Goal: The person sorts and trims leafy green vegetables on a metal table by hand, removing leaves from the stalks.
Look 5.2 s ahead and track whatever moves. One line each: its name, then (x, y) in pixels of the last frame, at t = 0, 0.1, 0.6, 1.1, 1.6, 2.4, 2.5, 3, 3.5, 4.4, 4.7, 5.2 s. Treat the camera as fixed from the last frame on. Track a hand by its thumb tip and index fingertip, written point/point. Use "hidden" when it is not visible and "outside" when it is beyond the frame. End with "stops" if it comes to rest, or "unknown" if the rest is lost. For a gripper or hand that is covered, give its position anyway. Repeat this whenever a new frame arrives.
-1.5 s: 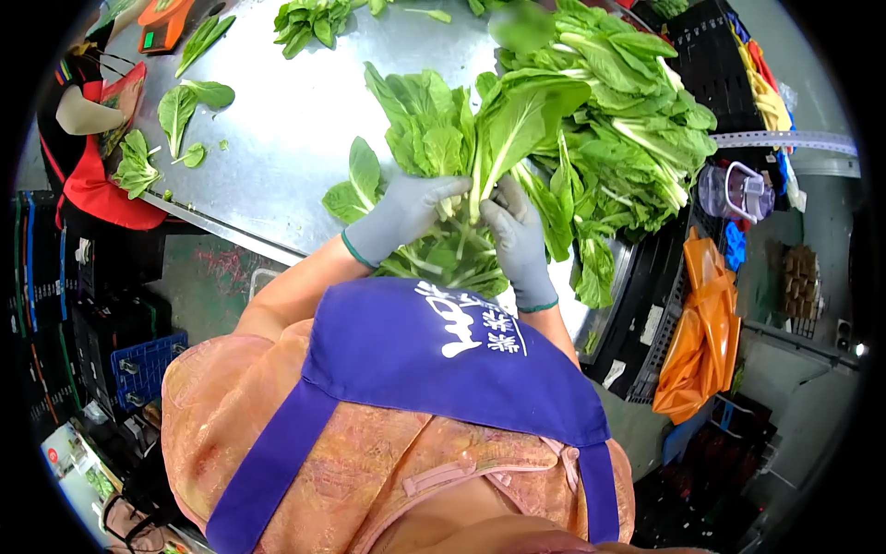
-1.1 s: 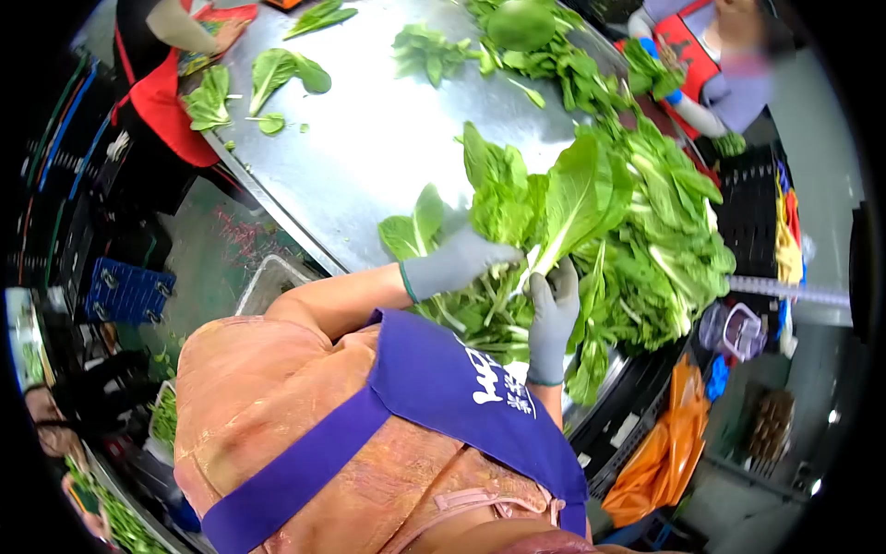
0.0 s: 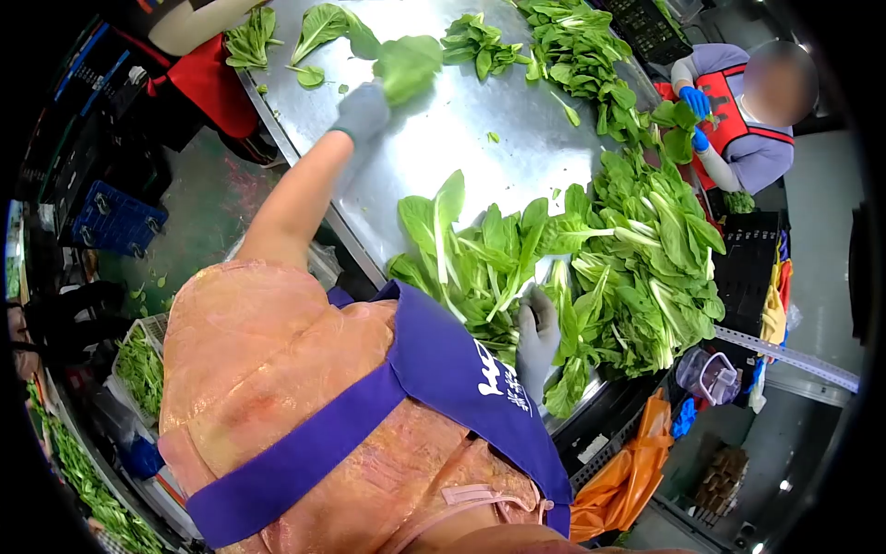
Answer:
bunch of trimmed green leaves: (407, 69) (471, 114) (519, 135) (411, 99) (422, 92) (403, 110) (400, 111) (431, 127) (441, 114) (421, 70) stops
left hand: (392, 107)/(380, 96) (437, 149)/(431, 139) (458, 163)/(471, 142) (378, 124)/(377, 98) (394, 122)/(383, 99) (393, 106)/(382, 81) (390, 96)/(371, 71) (411, 165)/(409, 106) (410, 134)/(423, 101) (345, 84)/(328, 72) (345, 84)/(341, 78) (425, 222)/(432, 220)
right hand: (526, 308)/(535, 290) (524, 307)/(533, 290) (520, 317)/(528, 302) (515, 311)/(523, 296) (516, 316)/(524, 302) (515, 316)/(523, 299) (513, 316)/(522, 300) (511, 312)/(521, 297) (510, 313)/(520, 298) (511, 308)/(519, 293) (511, 309)/(519, 295) (578, 341)/(585, 334)

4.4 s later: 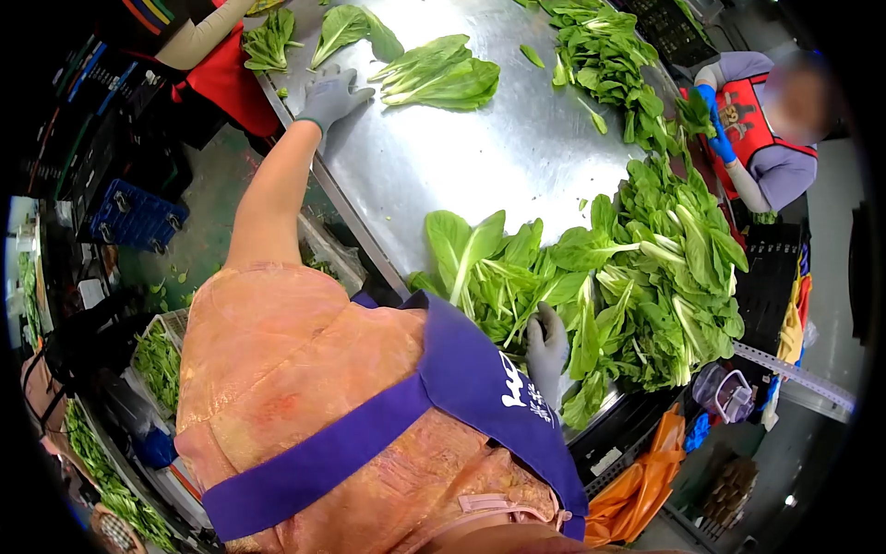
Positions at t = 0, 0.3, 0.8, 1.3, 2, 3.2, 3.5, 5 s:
leafy bok choy plant: hidden hidden (597, 329) (586, 314) (602, 318) (643, 339) (650, 290) (583, 256)
left hand: (367, 88)/(350, 76) (368, 88)/(364, 82) (450, 233)/(457, 231) (515, 247)/(527, 232) (595, 285)/(594, 296) (569, 282)/(566, 284) (541, 306)/(533, 303) (542, 305)/(553, 295)
right hand: (534, 322)/(542, 306) (534, 324)/(543, 309) (598, 357)/(606, 349) (589, 321)/(603, 309) (601, 342)/(602, 332) (604, 317)/(603, 301) (604, 319)/(605, 312) (560, 318)/(569, 301)

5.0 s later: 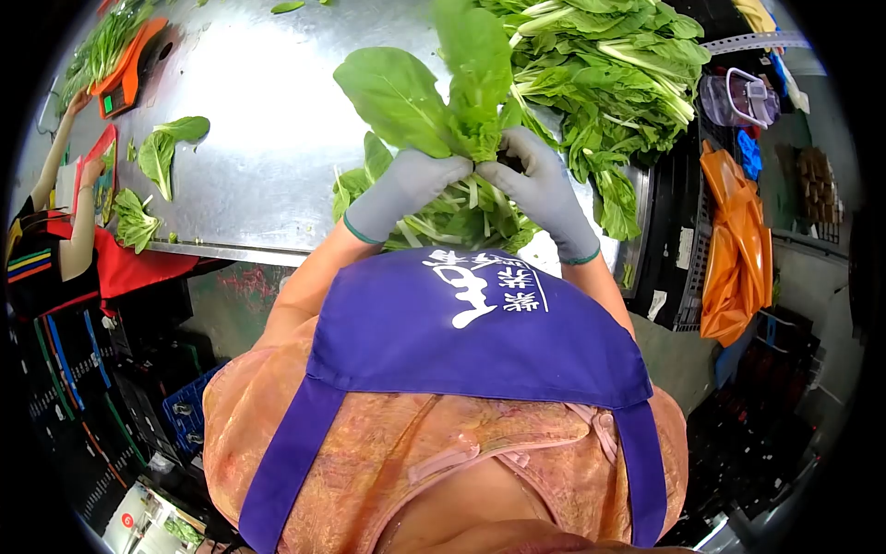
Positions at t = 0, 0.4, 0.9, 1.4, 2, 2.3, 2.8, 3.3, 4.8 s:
leafy bok choy plant: (454, 97) (491, 99) (495, 105) (532, 118) (556, 134) (554, 134) (546, 119) (584, 153) (651, 342)
bunch of small green leaves: hidden hidden hidden hidden hidden hidden hidden (500, 146) (521, 154)
left hand: (464, 173)/(470, 154) (471, 157)/(476, 133) (483, 167)/(489, 147) (508, 174)/(502, 147) (518, 187)/(503, 147) (514, 176)/(502, 143) (495, 159)/(495, 143) (531, 206)/(531, 172) (528, 201)/(536, 189)
right hand: (485, 170)/(484, 146) (493, 160)/(488, 130) (489, 168)/(494, 137) (500, 179)/(512, 145) (506, 188)/(516, 157) (493, 191)/(509, 152) (507, 167)/(522, 143) (530, 208)/(544, 175) (609, 339)/(613, 348)

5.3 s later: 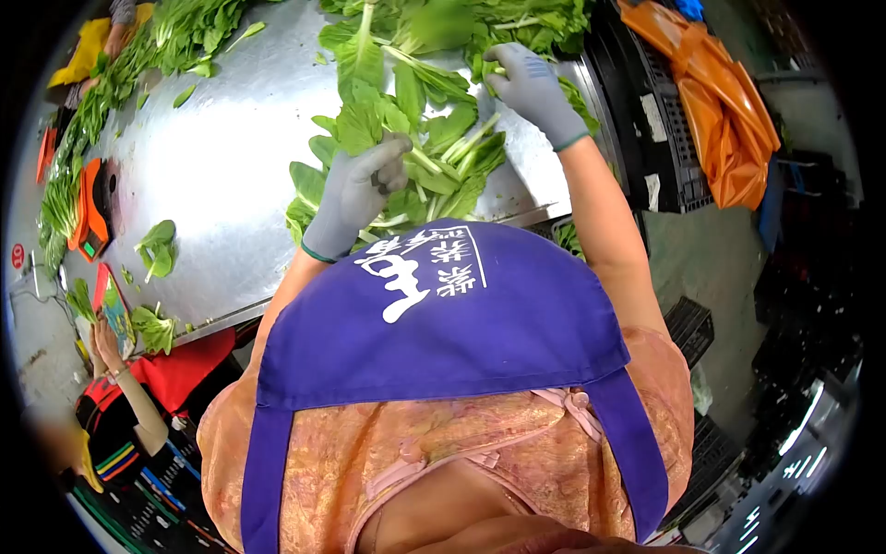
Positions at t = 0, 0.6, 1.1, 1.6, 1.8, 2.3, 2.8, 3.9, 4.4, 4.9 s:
bunch of small green leaves: (371, 122) (354, 119) (322, 111) (332, 97) (319, 98) (307, 86) (309, 123) (348, 98) (302, 106) (270, 114)
leafy bok choy plant: (543, 86) (475, 25) (429, 30) (384, 46) (447, 55) (427, 49) (407, 44) hidden hidden hidden
small pale-stemmed green sprig: hidden hidden hidden hidden hidden hidden hidden hidden (395, 80) (410, 62)
left hand: (392, 144)/(407, 146) (376, 136)/(388, 131) (359, 120)/(360, 106) (377, 120)/(374, 109) (355, 113)/(360, 104) (355, 109)/(355, 102) (332, 116)/(351, 98) (381, 132)/(370, 108) (331, 143)/(331, 134) (304, 135)/(319, 128)
right hand: (492, 71)/(491, 58) (543, 27)/(540, 10) (444, 80)/(419, 76) (390, 125)/(393, 120) (403, 109)/(399, 105) (387, 144)/(400, 106) (405, 114)/(383, 109) (390, 103)/(385, 87) (444, 25)/(442, 17) (417, 71)/(413, 58)

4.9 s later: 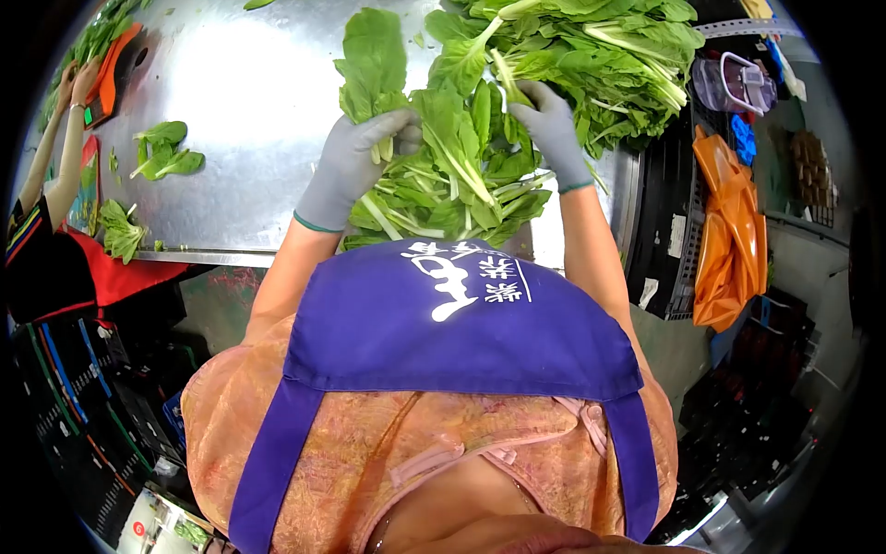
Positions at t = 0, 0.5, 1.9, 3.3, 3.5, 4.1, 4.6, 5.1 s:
bunch of small green leaves: (374, 75) (423, 71) (358, 79) (406, 41) (419, 48) (390, 40) (398, 54) (403, 55)
small pale-stemmed green sprig: (512, 94) (492, 114) hidden hidden hidden hidden hidden hidden
broad-leafed bok choy plant: hidden hidden (547, 22) (509, 27) (520, 31) (505, 36) (500, 34) (485, 65)
left hand: (400, 117)/(413, 115) (451, 116)/(460, 114) (385, 119)/(391, 110) (456, 118)/(467, 97) (470, 109)/(465, 90) (457, 99)/(451, 78) (451, 129)/(470, 94) (448, 140)/(460, 89)
right hand: (511, 104)/(511, 89) (525, 112)/(506, 99) (494, 109)/(485, 101) (483, 120)/(491, 95) (483, 112)/(497, 101) (487, 119)/(504, 111) (484, 110)/(507, 104) (510, 95)/(530, 62)

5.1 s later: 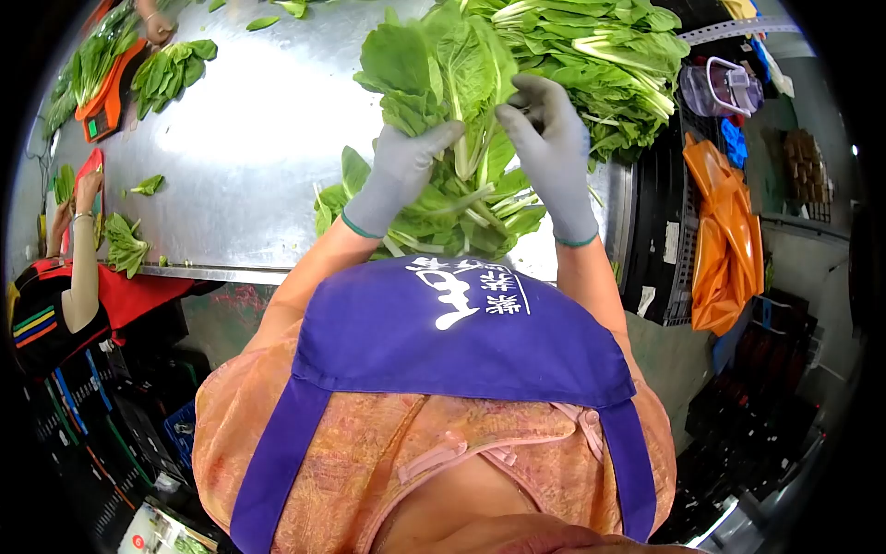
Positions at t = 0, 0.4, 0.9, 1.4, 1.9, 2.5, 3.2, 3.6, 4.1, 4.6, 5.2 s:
bunch of small green leaves: (401, 78) (380, 83) (414, 89) (427, 98) (427, 110) (379, 73) (341, 75) (321, 78) (353, 74) (445, 97) (290, 75)
leafy bok choy plant: hidden hidden hidden (573, 126) (515, 74) (492, 85) (484, 119) (523, 96) (548, 92) (497, 74) hidden
left hand: (445, 158)/(456, 110) (439, 139)/(445, 113) (457, 153)/(462, 131) (450, 160)/(444, 129) (469, 154)/(459, 123) (439, 116)/(435, 98) (397, 137)/(412, 119) (393, 122)/(390, 97) (418, 124)/(428, 90) (471, 164)/(466, 140) (315, 115)/(292, 108)
right hand: (503, 113)/(521, 81) (511, 112)/(517, 86) (508, 121)/(519, 109) (606, 110)/(610, 108) (499, 140)/(497, 119) (496, 151)/(504, 127) (519, 152)/(519, 137) (527, 149)/(523, 133) (538, 155)/(532, 120) (482, 158)/(478, 139) (462, 168)/(461, 133)

